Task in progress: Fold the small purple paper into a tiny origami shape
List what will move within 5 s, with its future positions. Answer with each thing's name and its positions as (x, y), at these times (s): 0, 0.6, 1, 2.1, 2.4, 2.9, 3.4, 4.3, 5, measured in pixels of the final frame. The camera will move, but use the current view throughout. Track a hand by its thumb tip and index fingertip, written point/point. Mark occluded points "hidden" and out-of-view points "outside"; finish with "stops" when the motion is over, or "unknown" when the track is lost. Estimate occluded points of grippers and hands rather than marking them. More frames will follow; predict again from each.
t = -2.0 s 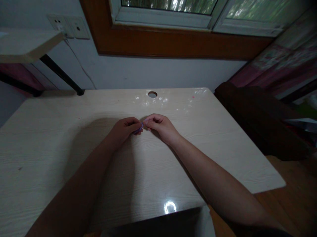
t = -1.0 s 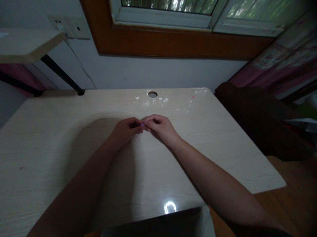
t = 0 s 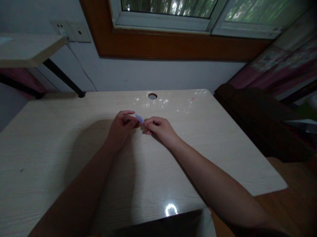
small folded purple paper: (140, 120) (139, 119) (139, 119) (134, 119) (132, 118) (138, 118) (136, 119) stops
left hand: (138, 121)/(133, 114) (142, 124)/(141, 126) (141, 123)/(141, 126) (137, 121)/(137, 125) (135, 119)/(133, 124) (139, 121)/(139, 123) (139, 123)/(139, 124) (139, 124)/(134, 129) (139, 124)/(135, 129)
right hand: (144, 125)/(144, 126) (143, 124)/(142, 127) (143, 125)/(142, 128) (143, 127)/(141, 128) (144, 124)/(142, 125) (143, 124)/(141, 126) (142, 125)/(140, 129) stops

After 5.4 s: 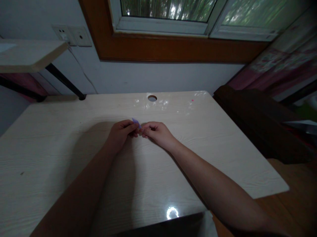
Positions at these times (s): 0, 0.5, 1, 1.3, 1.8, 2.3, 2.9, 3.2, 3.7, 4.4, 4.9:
left hand: (139, 124)/(138, 130) (132, 119)/(134, 123) (139, 125)/(138, 125) (138, 124)/(137, 124) (141, 127)/(136, 121) (142, 127)/(136, 124) (141, 129)/(137, 127) (141, 129)/(138, 128) (141, 129)/(139, 127) (140, 126)/(138, 123) (140, 125)/(137, 121)
right hand: (142, 130)/(140, 132) (143, 130)/(141, 130) (141, 129)/(140, 131) (142, 127)/(142, 126) (142, 126)/(144, 121) (143, 126)/(144, 123) (144, 129)/(145, 126) (146, 130)/(145, 127) (146, 125)/(145, 126) (143, 128)/(143, 127) (144, 123)/(145, 125)

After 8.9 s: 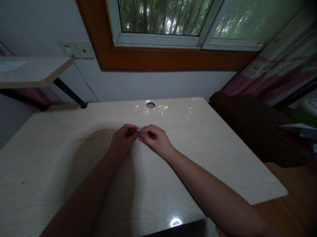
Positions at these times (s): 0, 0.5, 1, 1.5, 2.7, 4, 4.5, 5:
left hand: (139, 133)/(137, 129) (140, 134)/(137, 131) (141, 136)/(138, 131) (141, 136)/(137, 130) (142, 135)/(140, 137) (138, 131)/(135, 136) stops

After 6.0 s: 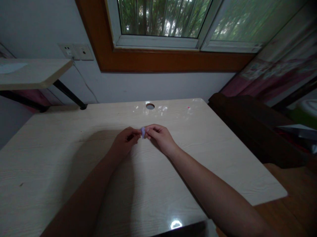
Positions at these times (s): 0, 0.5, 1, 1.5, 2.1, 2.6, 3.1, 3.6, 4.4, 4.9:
right hand: (146, 130)/(144, 132) (145, 132)/(144, 133) (145, 132)/(144, 133) (144, 133)/(143, 135) (143, 133)/(143, 132) (141, 136)/(142, 133) (141, 135)/(142, 134) (143, 135)/(140, 131) (140, 137)/(141, 141) (140, 140)/(141, 144)

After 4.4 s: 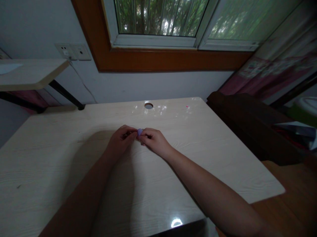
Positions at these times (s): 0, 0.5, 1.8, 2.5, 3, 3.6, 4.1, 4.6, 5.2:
right hand: (138, 137)/(139, 141) (138, 140)/(140, 144) (140, 137)/(142, 132) (141, 135)/(140, 133) (141, 134)/(142, 132) (142, 135)/(143, 133) (142, 134)/(143, 133) (141, 135)/(142, 134) (141, 136)/(141, 136)

